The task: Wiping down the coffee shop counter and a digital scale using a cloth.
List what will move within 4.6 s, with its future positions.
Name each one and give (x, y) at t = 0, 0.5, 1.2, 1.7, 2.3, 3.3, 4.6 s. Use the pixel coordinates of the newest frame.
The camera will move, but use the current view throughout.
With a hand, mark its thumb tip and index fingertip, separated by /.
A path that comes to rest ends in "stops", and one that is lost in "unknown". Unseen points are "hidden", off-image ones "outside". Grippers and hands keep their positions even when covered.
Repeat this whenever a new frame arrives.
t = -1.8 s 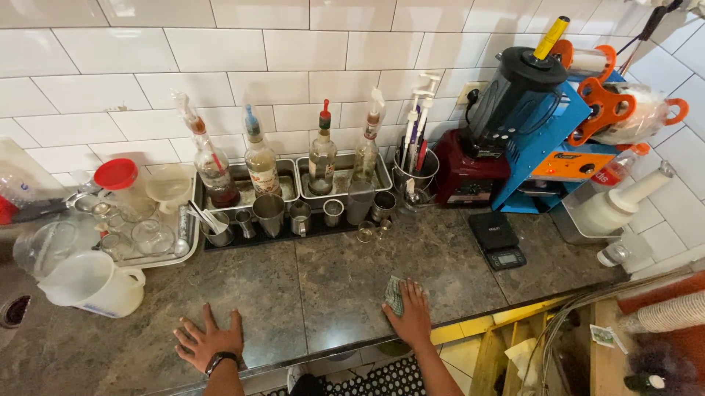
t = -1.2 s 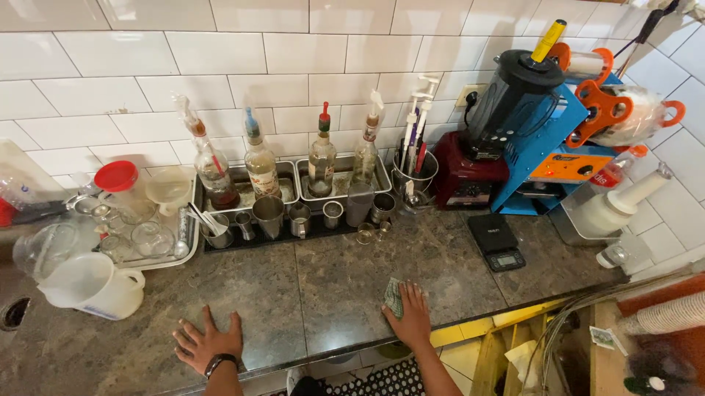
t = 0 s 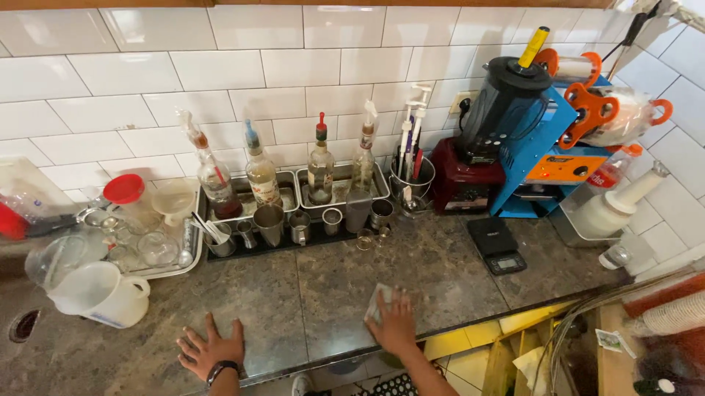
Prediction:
green checkered cloth: (382, 306) (409, 291) (395, 291) (438, 289) (386, 312) (415, 278) (381, 313)
left hand: (238, 321)/(205, 318) (235, 322)/(203, 321) (233, 344)/(207, 335) (234, 340)/(208, 327) (234, 343)/(208, 332) (239, 356)/(218, 346) (244, 365)/(214, 351)
right hand: (365, 318)/(379, 289) (392, 295)/(409, 272) (376, 294)/(380, 285) (427, 288)/(440, 265) (375, 328)/(376, 311) (402, 281)/(418, 264) (366, 327)/(374, 299)

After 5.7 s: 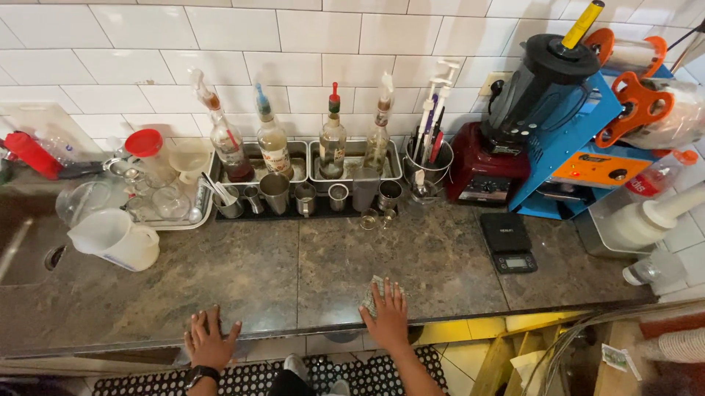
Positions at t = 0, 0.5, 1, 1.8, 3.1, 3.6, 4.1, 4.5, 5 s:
green checkered cloth: (378, 296) (417, 280) (340, 295) (331, 288) (403, 288) (248, 299) (248, 307) (297, 286) (241, 297)
left hand: (240, 323)/(216, 307) (233, 322)/(207, 307) (264, 307)/(256, 287) (261, 301)/(257, 280) (262, 300)/(259, 281) (296, 303)/(289, 279) (251, 300)/(227, 289) (313, 300)/(309, 273) (259, 301)/(240, 282)
right hand: (360, 307)/(373, 281) (401, 280)/(424, 267) (322, 304)/(339, 281) (311, 296)/(334, 275) (387, 289)/(408, 271) (334, 296)/(342, 279) (403, 292)/(426, 278) stops

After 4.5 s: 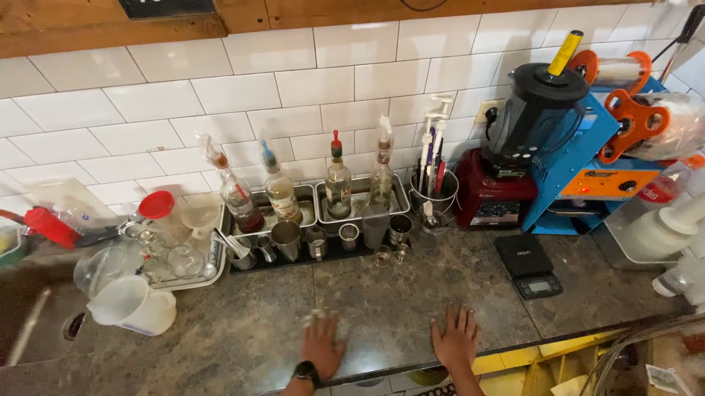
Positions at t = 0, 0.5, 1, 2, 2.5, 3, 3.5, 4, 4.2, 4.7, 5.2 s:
green checkered cloth: (325, 329) (270, 347) (347, 337) (339, 343) (309, 331) (308, 340) (300, 332) (295, 336) (276, 330) (282, 334) (283, 333)
left hand: (342, 341)/(334, 314) (288, 349)/(267, 332) (370, 351)/(359, 318) (364, 354)/(357, 324) (328, 334)/(306, 311) (333, 351)/(321, 320) (324, 333)/(306, 315) (315, 342)/(297, 317) (294, 331)/(270, 311) (302, 335)/(278, 316) (302, 335)/(279, 316)

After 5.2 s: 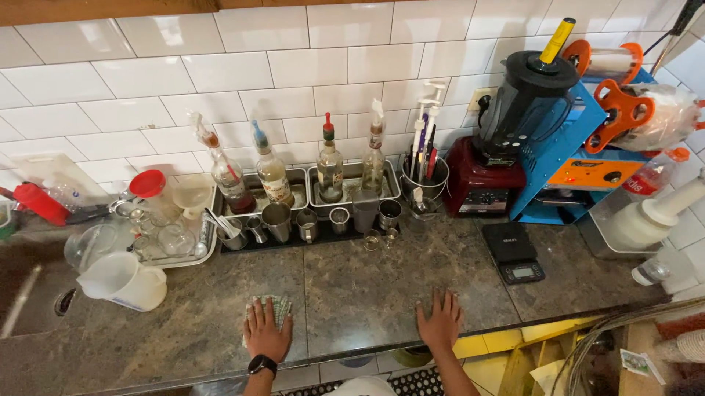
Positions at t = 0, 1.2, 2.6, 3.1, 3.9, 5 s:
green checkered cloth: (271, 314) (273, 320) (274, 324) (273, 322) (273, 321) (289, 309)
left hand: (290, 316)/(268, 298) (293, 319)/(267, 303) (292, 324)/(265, 309) (292, 326)/(266, 308) (291, 328)/(268, 308) (305, 316)/(292, 292)

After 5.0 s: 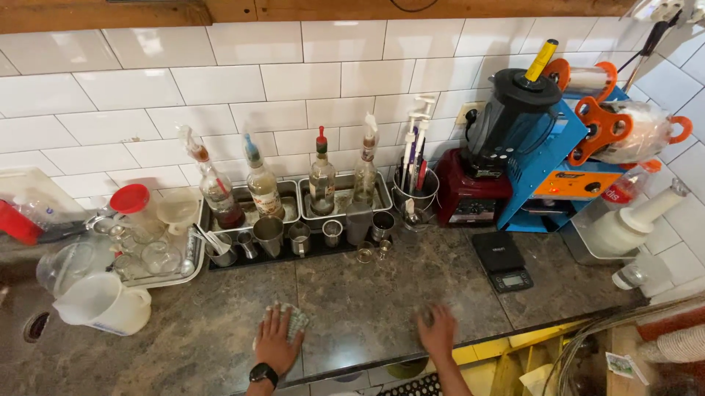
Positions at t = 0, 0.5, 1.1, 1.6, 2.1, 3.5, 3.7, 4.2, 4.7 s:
green checkered cloth: (286, 323) (309, 316) (307, 332) (307, 333) (308, 333) (339, 322) (283, 322) (300, 314) (347, 313)
left hand: (303, 331)/(288, 306) (328, 322)/(312, 296) (327, 342)/(312, 315) (328, 343)/(314, 316) (328, 344)/(314, 316) (355, 338)/(348, 310) (302, 328)/(284, 306) (317, 328)/(299, 302) (264, 323)/(244, 302)

